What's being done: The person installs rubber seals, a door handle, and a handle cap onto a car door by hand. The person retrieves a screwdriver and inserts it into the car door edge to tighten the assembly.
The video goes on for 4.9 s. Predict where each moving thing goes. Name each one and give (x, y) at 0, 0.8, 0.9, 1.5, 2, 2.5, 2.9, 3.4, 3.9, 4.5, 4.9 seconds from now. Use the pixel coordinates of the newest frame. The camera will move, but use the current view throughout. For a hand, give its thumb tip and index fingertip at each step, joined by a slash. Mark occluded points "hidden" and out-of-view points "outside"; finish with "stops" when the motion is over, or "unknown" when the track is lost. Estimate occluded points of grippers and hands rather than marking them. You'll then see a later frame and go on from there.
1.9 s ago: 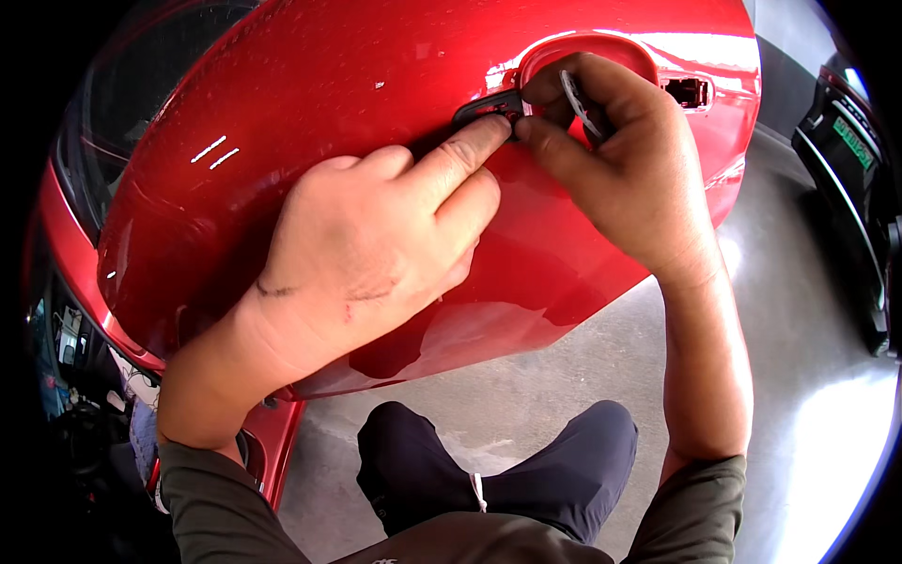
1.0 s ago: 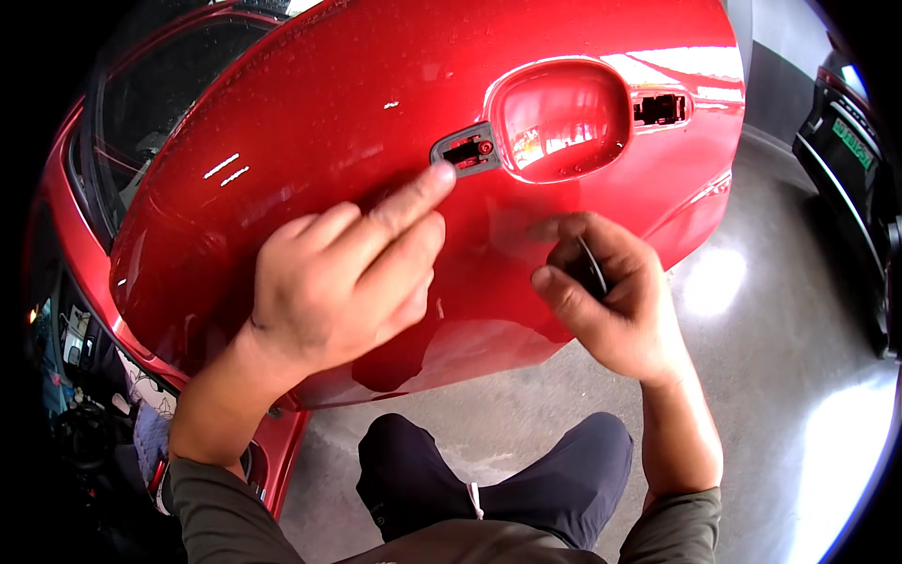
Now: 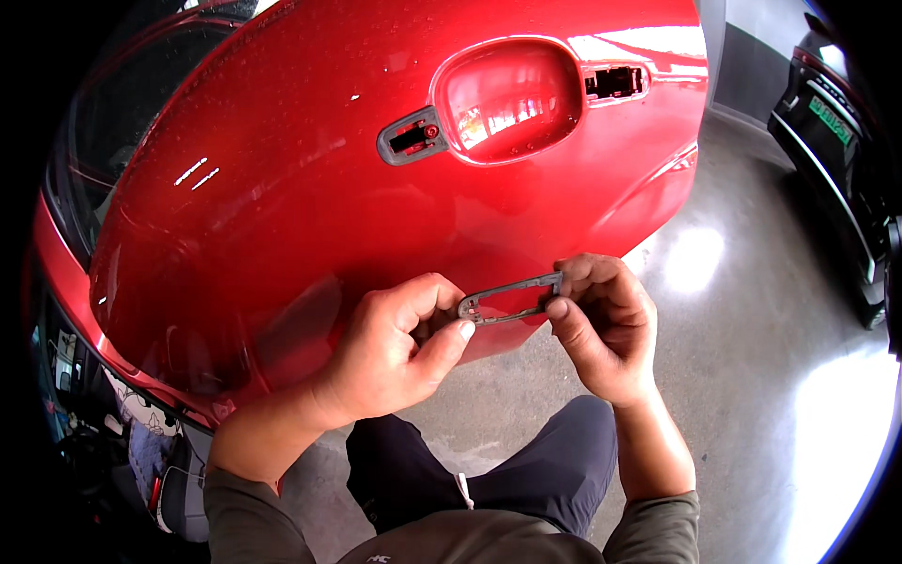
long dark gray rubber seal: (510, 300) (639, 118) (638, 117) (616, 132) (616, 170) (636, 129) (634, 121) (616, 129) (619, 130) (627, 154) (624, 164)
left hand: (466, 325)/(458, 330) (522, 253)/(536, 237) (522, 250)/(535, 235) (601, 184)/(599, 187) (570, 180)/(556, 186) (614, 176)/(608, 167) (617, 134)/(609, 129) (600, 139)/(594, 130) (595, 148)/(592, 132) (570, 155)/(573, 127) (575, 171)/(572, 135)
right hand: (554, 307)/(564, 280) (682, 135)/(674, 142) (681, 135)/(673, 142) (639, 192)/(632, 192) (659, 167)/(651, 158) (659, 132)/(645, 124) (651, 123)/(651, 133) (636, 137)/(639, 143) (639, 129)/(645, 135) (653, 178)/(670, 146) (651, 190)/(661, 157)

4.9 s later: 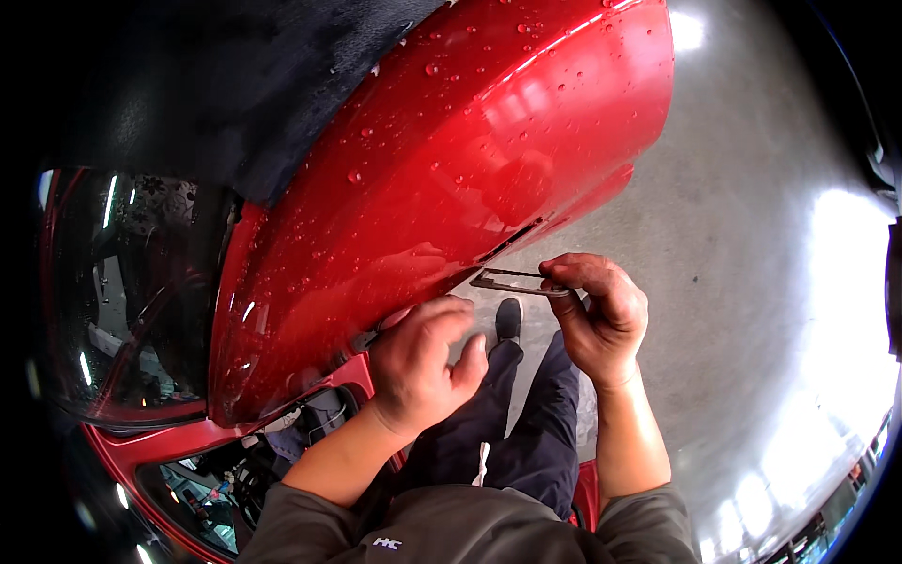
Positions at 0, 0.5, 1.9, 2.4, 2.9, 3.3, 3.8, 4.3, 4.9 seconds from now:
long dark gray rubber seal: (521, 282) (512, 283) (526, 257) (522, 245) (525, 235) (528, 225) stops
left hand: (476, 335)/(466, 316) (481, 347)/(485, 318) (479, 348)/(479, 310) (489, 350)/(488, 306) (497, 343)/(501, 299) (500, 337)/(507, 291) (496, 332)/(501, 290) (497, 333)/(501, 288) (506, 337)/(504, 287)
right hand: (550, 289)/(557, 276) (551, 293)/(552, 272) (541, 259)/(552, 244) (567, 247)/(569, 230) (576, 223)/(568, 223) (580, 213)/(570, 214) (571, 209)/(566, 210) (567, 208)/(573, 210) (562, 206)/(571, 210)

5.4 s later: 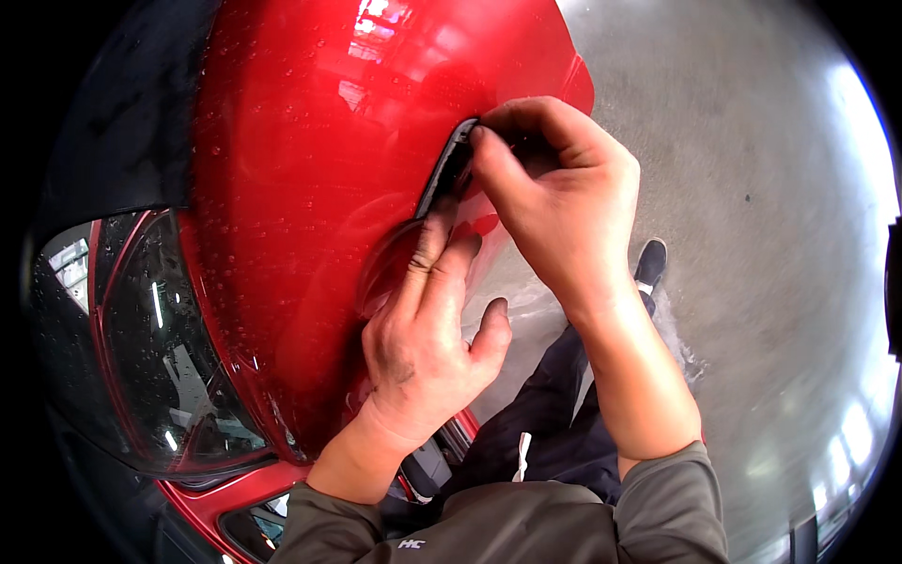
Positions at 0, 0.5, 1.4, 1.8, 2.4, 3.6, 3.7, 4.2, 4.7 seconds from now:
long dark gray rubber seal: (448, 169) (450, 166) (442, 172) (448, 173) (452, 170) (465, 169) (465, 172) stops
left hand: (491, 306)/(470, 245) (492, 307)/(471, 238) (485, 314)/(463, 243) (494, 300)/(467, 215) (503, 292)/(476, 202) (483, 293)/(474, 244) (479, 294)/(468, 251) (477, 301)/(462, 268) (480, 307)/(465, 264)
right hand: (487, 136)/(491, 126) (486, 142)/(490, 128) (502, 149)/(491, 130) (493, 146)/(501, 129) (478, 152)/(501, 134) (489, 174)/(520, 165) (487, 191)/(516, 180) (478, 193)/(503, 188) (469, 213)/(495, 204)

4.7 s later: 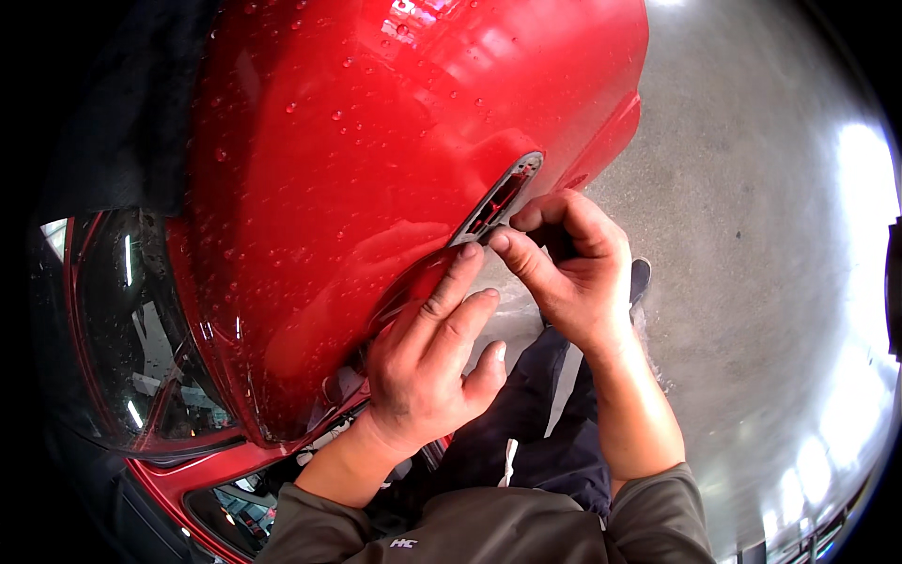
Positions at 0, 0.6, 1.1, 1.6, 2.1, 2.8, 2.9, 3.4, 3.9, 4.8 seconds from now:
long dark gray rubber seal: (499, 199) (493, 203) (492, 207) (495, 210) (493, 211) (479, 207) (472, 207) (460, 202) (462, 207) (449, 234)
left hand: (493, 337)/(485, 293) (496, 337)/(487, 280) (490, 336)/(471, 291) (489, 337)/(470, 293) (484, 335)/(469, 287) (474, 344)/(448, 296) (474, 343)/(448, 294) (471, 346)/(451, 289) (476, 338)/(468, 274) (493, 371)/(470, 315)
right hand: (495, 238)/(522, 232) (491, 240)/(515, 233) (487, 247)/(507, 240) (487, 246)/(506, 241) (485, 244)/(502, 241) (477, 244)/(504, 247) (474, 243)/(504, 247) (459, 233)/(515, 246) (496, 191)/(546, 216) (554, 333)/(586, 323)

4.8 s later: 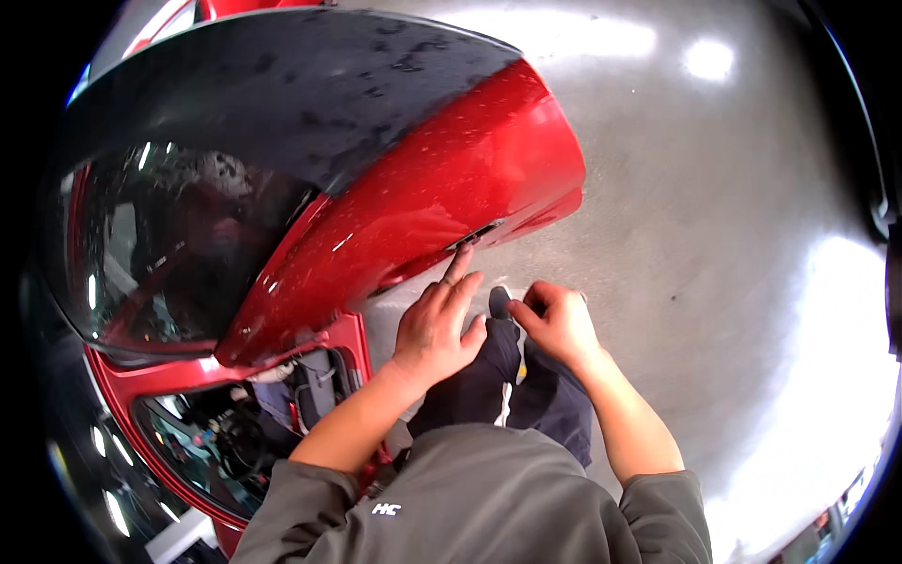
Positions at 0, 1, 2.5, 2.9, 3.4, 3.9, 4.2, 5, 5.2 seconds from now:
curved red door handle: hidden (291, 420) (291, 420) (291, 420) (291, 420) (293, 411) (290, 413) (268, 473) (281, 472)
left hand: (476, 319)/(475, 279) (534, 394)/(532, 395) (449, 476)/(454, 473) (377, 447)/(384, 449) (315, 413)/(316, 411) (317, 411)/(317, 410) (310, 408)/(313, 409) (311, 466)/(310, 454) (323, 462)/(322, 451)
right hand: (515, 309)/(536, 310) (705, 176)/(705, 178) (339, 353)/(343, 350) (341, 369)/(349, 365) (399, 425)/(405, 426) unknown

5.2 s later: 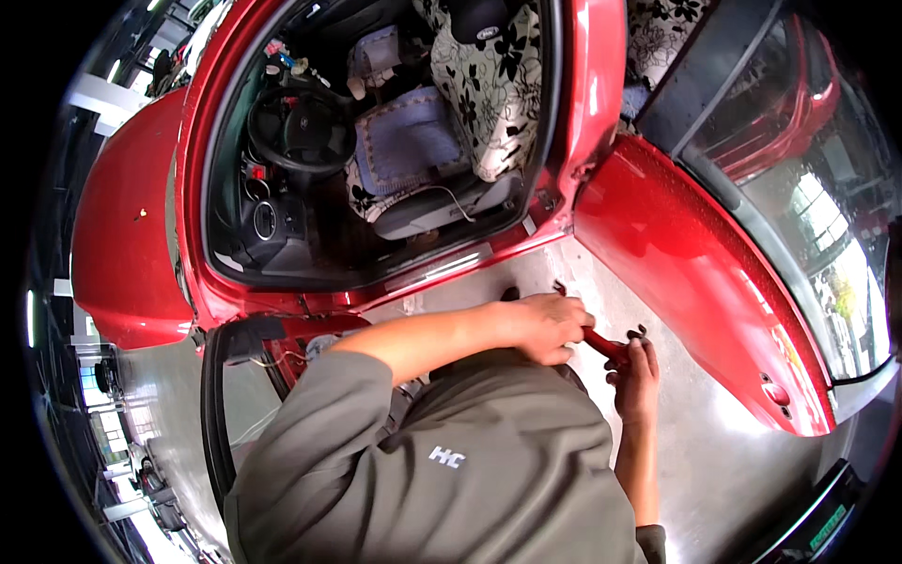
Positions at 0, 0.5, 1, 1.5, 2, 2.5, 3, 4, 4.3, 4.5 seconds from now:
curved red door handle: (598, 341) (707, 415) (751, 438) (775, 441) (776, 440) (777, 433) (783, 426) (783, 439) stops
left hand: (562, 358)/(567, 344) (657, 371)/(669, 370) (688, 380)/(691, 380) (747, 388)/(743, 385) (743, 389)/(739, 384) (742, 388)/(738, 383) (743, 386)/(740, 381) (748, 373)/(742, 377) stops
right hand: (636, 342)/(627, 335) (690, 445)/(690, 437) (725, 456)/(723, 453) (748, 444)/(743, 436) (749, 441)/(743, 437) (744, 446)/(740, 441) (730, 449)/(728, 443) (730, 444)/(723, 432) stops

